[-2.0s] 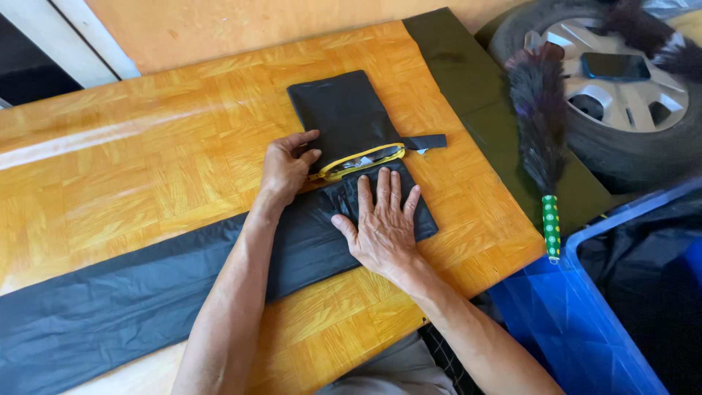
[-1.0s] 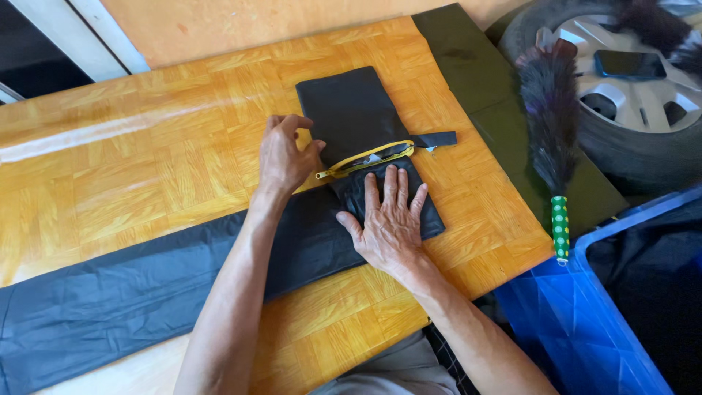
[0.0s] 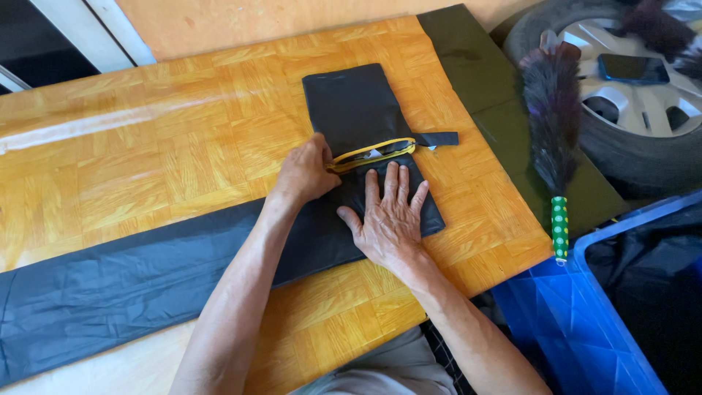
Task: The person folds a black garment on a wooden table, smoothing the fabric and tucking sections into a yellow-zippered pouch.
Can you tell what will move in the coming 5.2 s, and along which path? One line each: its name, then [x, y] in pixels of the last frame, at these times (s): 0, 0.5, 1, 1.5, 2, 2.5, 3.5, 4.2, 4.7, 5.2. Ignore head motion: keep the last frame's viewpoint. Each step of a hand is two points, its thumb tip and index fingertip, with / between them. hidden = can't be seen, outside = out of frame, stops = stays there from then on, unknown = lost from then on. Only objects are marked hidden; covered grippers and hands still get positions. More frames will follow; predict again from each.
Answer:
black garment: [214, 267] [213, 263] [207, 264] [203, 260] [203, 263] [194, 266] [148, 280] [120, 291] [191, 277] [196, 275]
left hand: [337, 180]/[328, 161] [339, 179]/[343, 172] [346, 209]/[347, 206] [347, 217]/[348, 202] [366, 227]/[340, 196] [355, 226]/[344, 191] [284, 197]/[272, 188] [271, 205]/[261, 188] [327, 198]/[317, 186] [333, 151]/[338, 163]
right hand: [341, 210]/[372, 174] [341, 211]/[371, 175] [342, 219]/[370, 174] [394, 209]/[430, 172] [392, 206]/[421, 191] [361, 235]/[392, 197] [296, 224]/[302, 186] [275, 245]/[281, 201] [324, 217]/[337, 183] [315, 231]/[330, 186]

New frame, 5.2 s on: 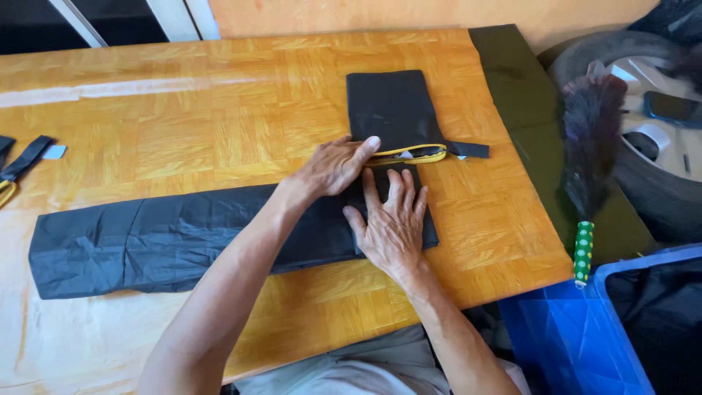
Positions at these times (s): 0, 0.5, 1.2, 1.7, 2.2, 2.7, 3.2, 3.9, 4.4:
black garment: [233, 234] [229, 237] [226, 239] [226, 239] [225, 242] stops
black pouch with yellow zipper: [393, 116] [357, 122] stops
left hand: [376, 140]/[375, 155] [316, 146]/[332, 160] [328, 193]/[332, 159] [328, 193]/[327, 159] [329, 193]/[327, 159] [339, 193]/[326, 160] stops
right hand: [346, 213]/[366, 173] [342, 211]/[353, 176] [335, 215]/[346, 178] [334, 216]/[342, 180] unknown

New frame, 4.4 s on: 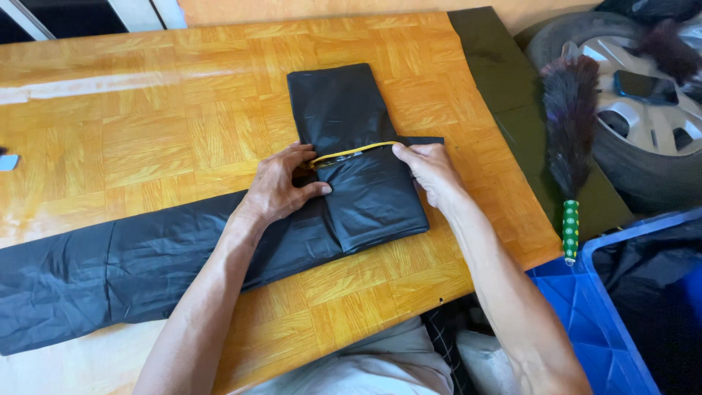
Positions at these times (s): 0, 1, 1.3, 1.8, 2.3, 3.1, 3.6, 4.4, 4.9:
left hand: [330, 189]/[315, 154] [330, 188]/[316, 153] [330, 187]/[316, 154] [328, 188]/[315, 152] [325, 174]/[315, 154] [326, 171]/[327, 142] [337, 194]/[336, 178] [338, 201]/[326, 168] [342, 207]/[334, 171]
right hand: [394, 149]/[397, 159] [407, 241]/[422, 186] [421, 224]/[421, 192] [336, 183]/[345, 141] [327, 200]/[336, 163] [331, 200]/[339, 165] [337, 211]/[351, 159] [331, 226]/[373, 153] [336, 226]/[372, 154]

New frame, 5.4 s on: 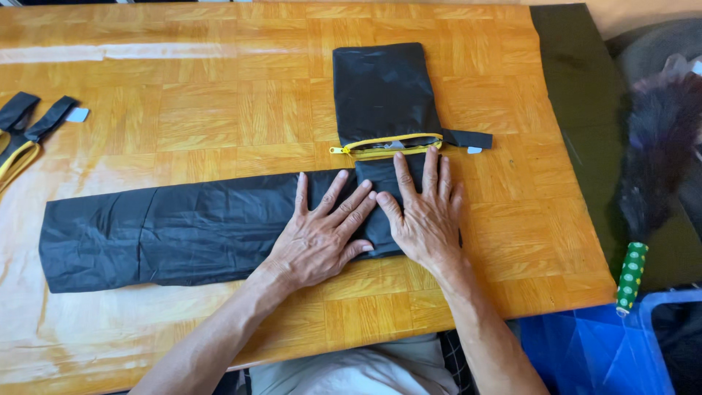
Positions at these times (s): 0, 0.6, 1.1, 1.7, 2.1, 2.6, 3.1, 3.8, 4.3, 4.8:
black garment: [250, 227] [246, 227] [245, 226] [242, 227] [245, 228] [218, 228] [208, 230] [204, 229] [203, 232] [256, 225]
left hand: [374, 250]/[379, 193] [376, 251]/[376, 195] [376, 252]/[373, 193] [373, 250]/[363, 189] [370, 252]/[355, 199] [354, 256]/[349, 202] [273, 181]/[272, 175] [270, 178]/[260, 168] [241, 153]/[285, 175] [382, 228]/[383, 194]
right hand: [381, 194]/[398, 154] [378, 194]/[397, 155] [441, 196]/[477, 170] [438, 207]/[449, 182] [389, 231]/[409, 213] [355, 242]/[377, 192] [322, 255]/[273, 220] [256, 252]/[272, 179] [309, 243]/[288, 194] [422, 226]/[483, 191]

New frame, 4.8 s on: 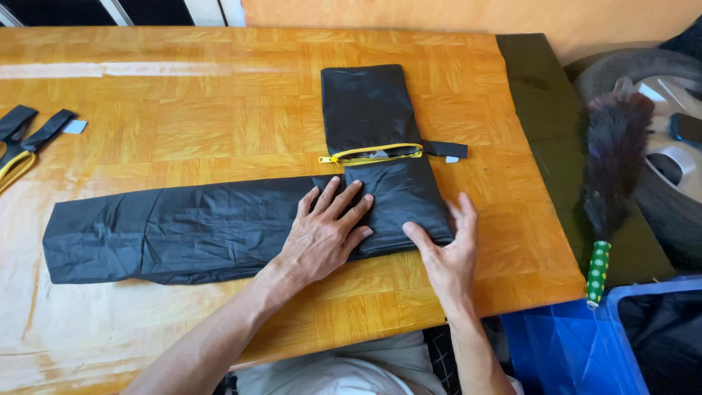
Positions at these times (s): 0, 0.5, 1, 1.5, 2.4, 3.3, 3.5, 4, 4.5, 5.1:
black garment: [250, 227] [250, 228] [244, 227] [244, 228] [235, 223] [336, 208] [338, 210] [338, 211] [341, 212] [345, 211]
left hand: [370, 229]/[370, 198] [369, 235]/[372, 200] [368, 237]/[368, 197] [342, 244]/[319, 210] [248, 215]/[216, 246] [260, 241]/[276, 206] [258, 254]/[280, 209] [254, 258]/[298, 209] [272, 248]/[308, 210] [336, 215]/[321, 209]
right hand: [407, 227]/[462, 193] [375, 193]/[371, 160] [374, 193]/[370, 160] [355, 200]/[340, 173] [351, 199]/[339, 173] [367, 208]/[364, 187] [369, 211]/[365, 185] [362, 216]/[363, 181] [360, 202]/[380, 166] [371, 232]/[381, 175]

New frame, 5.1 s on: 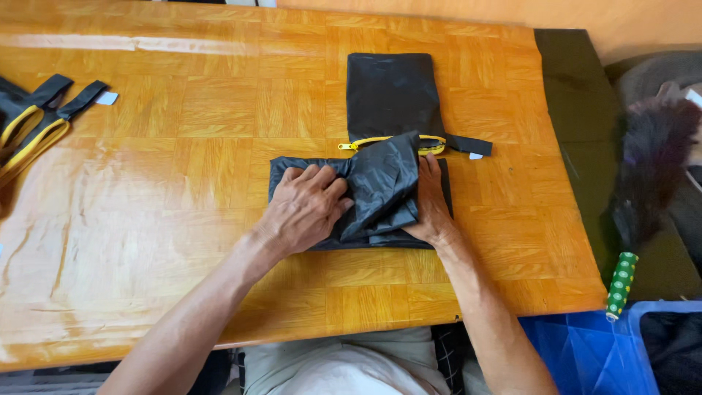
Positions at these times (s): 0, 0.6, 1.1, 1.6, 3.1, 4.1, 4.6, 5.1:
left hand: [351, 204]/[337, 196] [355, 211]/[364, 174] [365, 216]/[366, 202] [391, 219]/[411, 185] [400, 235]/[402, 209] [369, 228]/[364, 169] [377, 225]/[371, 170] [378, 225]/[372, 169]
right hand: [384, 224]/[399, 167] [389, 217]/[395, 165] [405, 194]/[416, 133] [420, 190]/[427, 126] [384, 190]/[383, 149] [375, 191]/[370, 154] [374, 192]/[392, 150] [367, 200]/[388, 152]

